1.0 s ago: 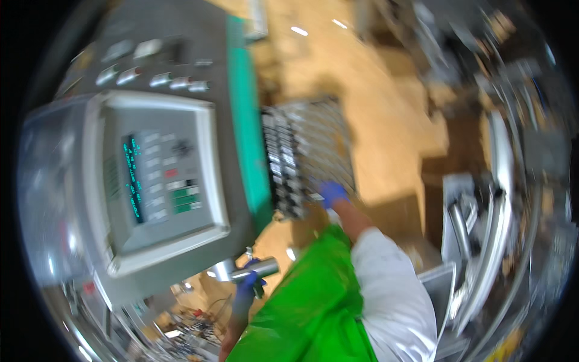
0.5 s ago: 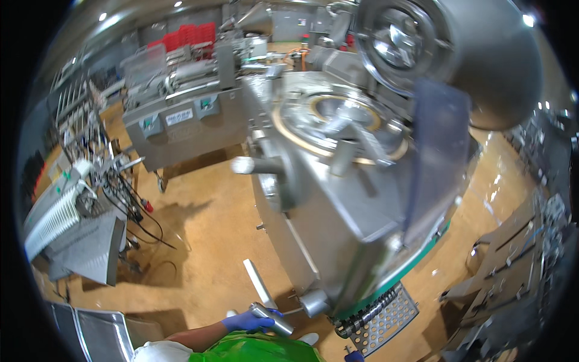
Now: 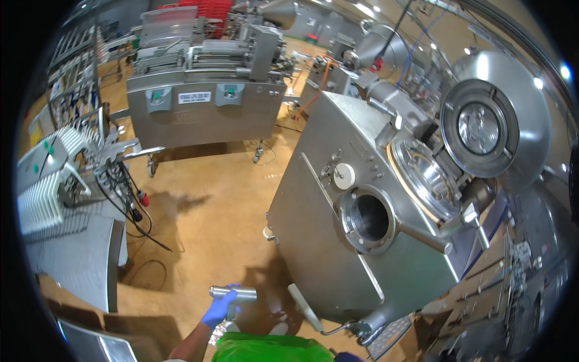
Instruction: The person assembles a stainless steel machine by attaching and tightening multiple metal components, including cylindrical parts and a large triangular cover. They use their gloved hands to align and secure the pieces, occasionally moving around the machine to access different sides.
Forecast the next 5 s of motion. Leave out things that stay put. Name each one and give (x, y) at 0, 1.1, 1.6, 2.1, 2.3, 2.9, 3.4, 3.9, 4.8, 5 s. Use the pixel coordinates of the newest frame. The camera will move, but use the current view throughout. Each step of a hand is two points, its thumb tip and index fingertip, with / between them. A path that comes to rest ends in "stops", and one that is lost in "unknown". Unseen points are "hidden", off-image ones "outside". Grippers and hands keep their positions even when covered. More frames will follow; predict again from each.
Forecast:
large stepped steel cylinder: (233, 293) (236, 152) (260, 113) (274, 101) (278, 96) (297, 84) (300, 82) (304, 84) stops
short steel sleeve: hidden hidden (241, 109) (258, 102) (263, 95) (277, 79) (286, 69) (282, 68) stops
slim steel pin: hidden (249, 162) (270, 113) (289, 99) (290, 89) (305, 80) (303, 78) (307, 79) stops
left hand: (235, 294)/(238, 290) (241, 149)/(244, 141) (242, 110)/(251, 108) (267, 98)/(273, 105) (269, 100)/(272, 106) (290, 85)/(293, 90) (284, 66)/(285, 69) (277, 66)/(282, 67) stops
right hand: (334, 359)/(335, 359) (252, 156)/(243, 161) (270, 110)/(266, 114) (282, 97)/(282, 103) (283, 88)/(283, 91) (304, 81)/(298, 84) (306, 78)/(298, 82) (310, 80)/(302, 83) stops

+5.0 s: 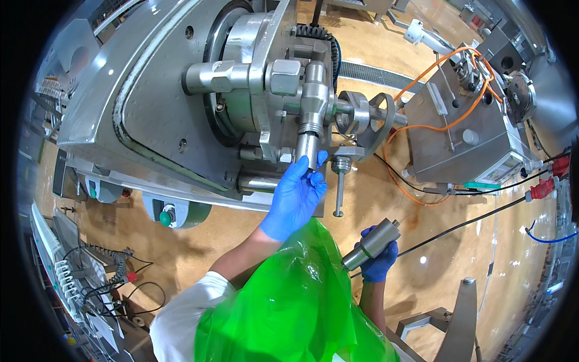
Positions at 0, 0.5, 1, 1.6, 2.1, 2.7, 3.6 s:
large stepped steel cylinder: (371, 244) (371, 241) (365, 240) (364, 238) (356, 247) (309, 215) (274, 201)
slim steel pin: (395, 224) (394, 220) (389, 218) (390, 216) (382, 226) (334, 203) (317, 188)
left hand: (302, 160)/(315, 152) (301, 161)/(315, 150) (301, 156)/(321, 155) (295, 148)/(321, 153) (295, 145)/(321, 151) (318, 235)/(317, 202) (281, 210)/(286, 189)
right hand: (396, 243)/(375, 226) (394, 240)/(373, 224) (389, 238)/(368, 222) (386, 239)/(368, 220) (373, 249)/(360, 226) (316, 219)/(317, 204) (304, 190)/(313, 189)

